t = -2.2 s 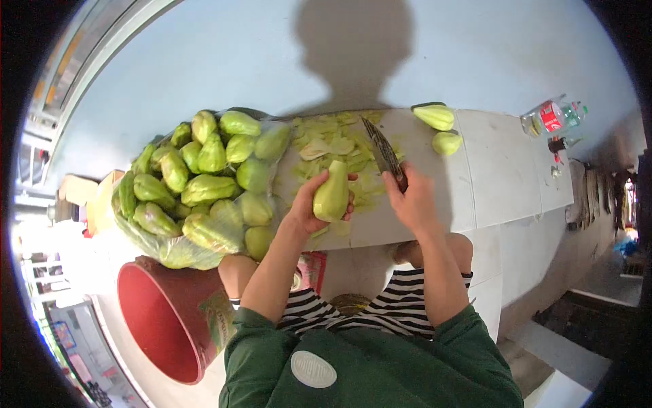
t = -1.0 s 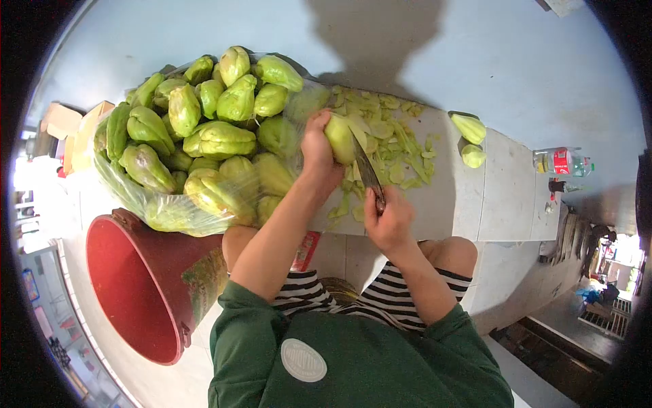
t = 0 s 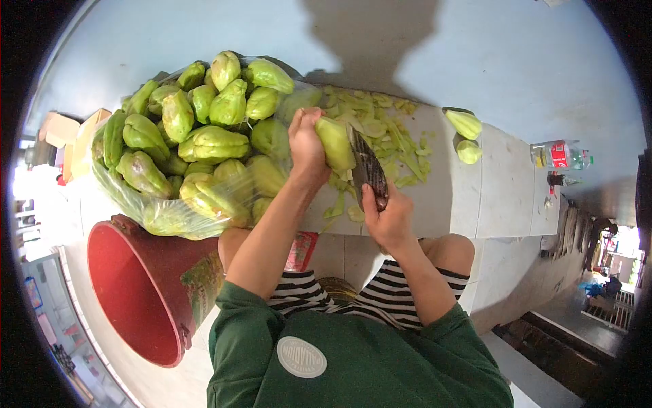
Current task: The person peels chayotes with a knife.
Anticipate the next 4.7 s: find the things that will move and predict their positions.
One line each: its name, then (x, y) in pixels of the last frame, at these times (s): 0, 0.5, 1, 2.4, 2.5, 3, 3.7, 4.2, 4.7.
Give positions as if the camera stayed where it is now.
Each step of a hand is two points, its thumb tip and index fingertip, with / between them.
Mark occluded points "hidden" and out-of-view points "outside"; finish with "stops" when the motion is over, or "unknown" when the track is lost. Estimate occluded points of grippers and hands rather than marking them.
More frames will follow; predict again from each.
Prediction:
peeled pale green chayote: (336, 145) (342, 146) (347, 151) (362, 143) (363, 144) (368, 142) (372, 140) (336, 137) (335, 139)
dark cleaver knife: (368, 166) (372, 163) (371, 161) (355, 149) (357, 149) (359, 146) (368, 146) (393, 145) (379, 168)
left hand: (311, 110)/(319, 112) (323, 113)/(331, 117) (326, 120)/(337, 125) (364, 140)/(349, 111) (380, 156)/(350, 112) (381, 161)/(358, 112) (387, 169)/(365, 111) (325, 121)/(336, 110) (321, 108)/(345, 114)
right hand: (366, 188)/(372, 191) (369, 183)/(378, 190) (363, 184)/(372, 188) (373, 181)/(381, 171) (373, 182)/(381, 170) (374, 184)/(384, 174) (375, 182)/(385, 167) (388, 156)/(398, 162) (396, 164)/(393, 190)

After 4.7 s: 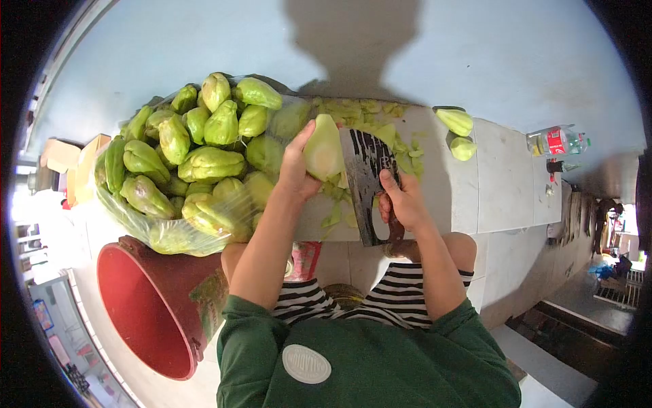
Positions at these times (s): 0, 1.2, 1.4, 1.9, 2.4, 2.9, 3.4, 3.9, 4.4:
peeled pale green chayote: (324, 151) (323, 147) (323, 146) (330, 149) (334, 151) (339, 156) (335, 159) (289, 139) (289, 142)
dark cleaver knife: (369, 175) (362, 176) (364, 175) (367, 170) (368, 168) (370, 166) (366, 168) (320, 185) (317, 188)
left hand: (307, 123)/(331, 126) (305, 120)/(329, 118) (304, 123)/(327, 119) (313, 124)/(334, 123) (321, 127)/(334, 126) (328, 131)/(342, 128) (321, 127)/(350, 129) (256, 136)/(275, 114) (258, 140)/(273, 117)
right hand: (384, 170)/(384, 195) (375, 170)/(376, 198) (375, 169)/(374, 197) (379, 166)/(374, 189) (379, 164)/(375, 190) (379, 160)/(378, 188) (373, 164)/(374, 182) (348, 212)/(345, 191) (339, 216)/(337, 196)

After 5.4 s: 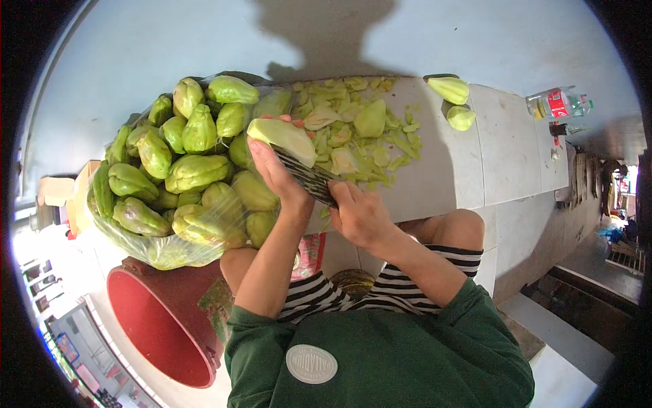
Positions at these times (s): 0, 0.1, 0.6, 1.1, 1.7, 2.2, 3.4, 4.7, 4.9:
peeled pale green chayote: (283, 139) (284, 139) (284, 137) (292, 144) (300, 142) (306, 130) (284, 137) (299, 144) (306, 146)
dark cleaver knife: (307, 176) (307, 177) (306, 172) (303, 168) (312, 156) (337, 147) (347, 159) (349, 155) (352, 150)
left hand: (251, 142)/(268, 116) (252, 142)/(268, 118) (249, 141)/(267, 116) (259, 146)/(279, 122) (268, 142)/(286, 117) (303, 125)/(296, 102) (257, 115)/(286, 93) (272, 118)/(301, 103) (282, 121)/(309, 110)
right hand: (331, 206)/(332, 192) (332, 206)/(333, 192) (332, 203)/(334, 193) (330, 199)/(330, 188) (336, 190)/(338, 178) (347, 173)/(353, 162) (359, 159)/(364, 171) (356, 157)/(365, 173) (355, 154)/(365, 170)

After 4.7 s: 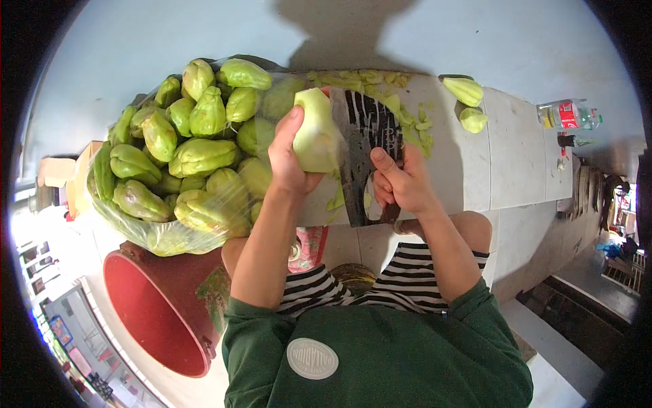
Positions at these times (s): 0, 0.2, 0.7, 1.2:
peeled pale green chayote: (316, 133) (324, 136) (331, 137) (328, 121)
left hand: (291, 104)/(320, 90) (301, 108)/(328, 99) (319, 111)/(341, 113) (334, 109)/(334, 91)

